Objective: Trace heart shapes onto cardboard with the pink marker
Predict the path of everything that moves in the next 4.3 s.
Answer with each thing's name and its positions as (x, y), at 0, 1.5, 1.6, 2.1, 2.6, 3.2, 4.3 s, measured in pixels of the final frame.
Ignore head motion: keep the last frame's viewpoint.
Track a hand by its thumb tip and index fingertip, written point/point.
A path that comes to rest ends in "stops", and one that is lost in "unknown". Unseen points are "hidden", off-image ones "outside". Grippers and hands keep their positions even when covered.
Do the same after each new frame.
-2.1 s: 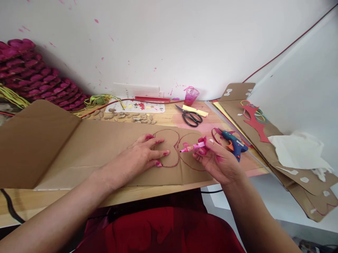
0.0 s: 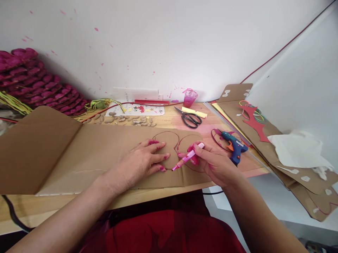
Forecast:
pink marker: (188, 157) (191, 147) (190, 143) (154, 130) (146, 131) stops
left hand: (163, 166)/(169, 157) (166, 160)/(168, 151) (170, 161)/(170, 149) (172, 161)/(172, 147) (171, 160)/(172, 149) (167, 160)/(172, 146) (167, 159)/(171, 145)
right hand: (194, 145)/(192, 151) (202, 137)/(203, 140) (199, 134)/(202, 139) (151, 123)/(155, 128) (141, 127)/(145, 130) (144, 125)/(147, 127) (141, 127)/(145, 129)

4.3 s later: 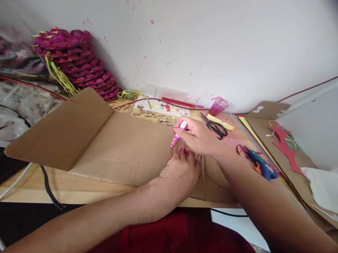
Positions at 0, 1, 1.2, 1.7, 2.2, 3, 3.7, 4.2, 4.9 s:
pink marker: (179, 134) (189, 127) (185, 129) (188, 128) (200, 127) (196, 128) (211, 132) (208, 130) (212, 132)
right hand: (175, 128)/(178, 131) (186, 120)/(189, 124) (183, 122)/(186, 126) (188, 121)/(189, 124) (198, 120)/(199, 124) (196, 121)/(198, 126) (212, 126)/(211, 130) (208, 125)/(209, 130) (212, 128)/(212, 132)

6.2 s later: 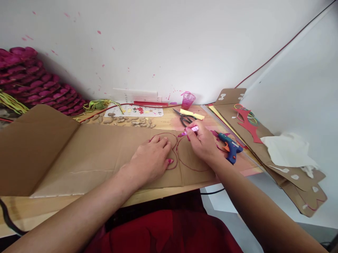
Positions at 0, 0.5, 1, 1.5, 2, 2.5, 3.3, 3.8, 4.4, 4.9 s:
pink marker: (188, 131) (187, 129) (186, 132) (185, 144) (187, 140) (190, 136) (186, 141) (186, 147) (190, 153) (191, 158)
right hand: (187, 128)/(188, 131) (187, 126)/(187, 128) (185, 129)/(186, 131) (184, 141)/(184, 144) (187, 136)/(188, 140) (189, 131)/(191, 135) (185, 138)/(186, 141) (184, 145)/(184, 147) (188, 151)/(189, 154) (189, 156)/(189, 160)

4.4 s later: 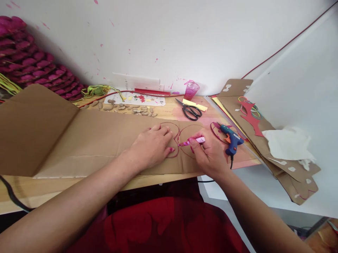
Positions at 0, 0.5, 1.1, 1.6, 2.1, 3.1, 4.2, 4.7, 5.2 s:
pink marker: (192, 142) (194, 147) (193, 148) (185, 160) (186, 159) (194, 155) (157, 146) (176, 160) (159, 153)
left hand: (173, 148)/(170, 139) (171, 147)/(171, 138) (166, 147)/(171, 136) (167, 148)/(172, 135) (166, 148)/(171, 136) (167, 148)/(171, 134) (158, 147)/(174, 130) (166, 150)/(176, 130) (162, 149)/(176, 130)
right hand: (191, 140)/(191, 143) (191, 145)/(191, 149) (191, 145)/(191, 150) (184, 159)/(183, 162) (187, 156)/(186, 160) (193, 155)/(192, 157) (155, 148)/(154, 149) (174, 161)/(175, 162) (158, 154)/(156, 154)

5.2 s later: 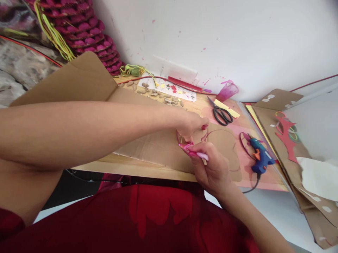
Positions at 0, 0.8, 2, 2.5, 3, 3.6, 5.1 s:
pink marker: (194, 152) (209, 160) (184, 129) (187, 137) (184, 134) (187, 137) (226, 146)
right hand: (192, 153)/(190, 152) (206, 158)/(205, 161) (179, 130)/(180, 129) (183, 137)/(183, 138) (180, 135)/(179, 134) (183, 138)/(183, 137) (238, 139)/(231, 144)

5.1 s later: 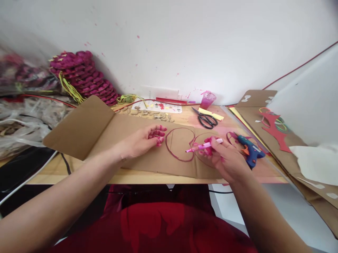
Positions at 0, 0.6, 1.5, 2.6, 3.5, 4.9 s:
pink marker: (204, 145) (198, 144) (166, 133) (180, 141) (169, 142) (179, 136)
heart-shaped cardboard template: (180, 144) (180, 144) (150, 136) (153, 137) stops
left hand: (167, 141)/(168, 132) (168, 140)/(168, 132) (136, 134)/(136, 127) (152, 150)/(157, 136) (149, 150)/(156, 137) (148, 149)/(158, 140)
right hand: (210, 137)/(209, 143) (202, 135)/(201, 141) (166, 123)/(168, 130) (184, 131)/(183, 137) (172, 132)/(174, 140) (183, 128)/(183, 134)

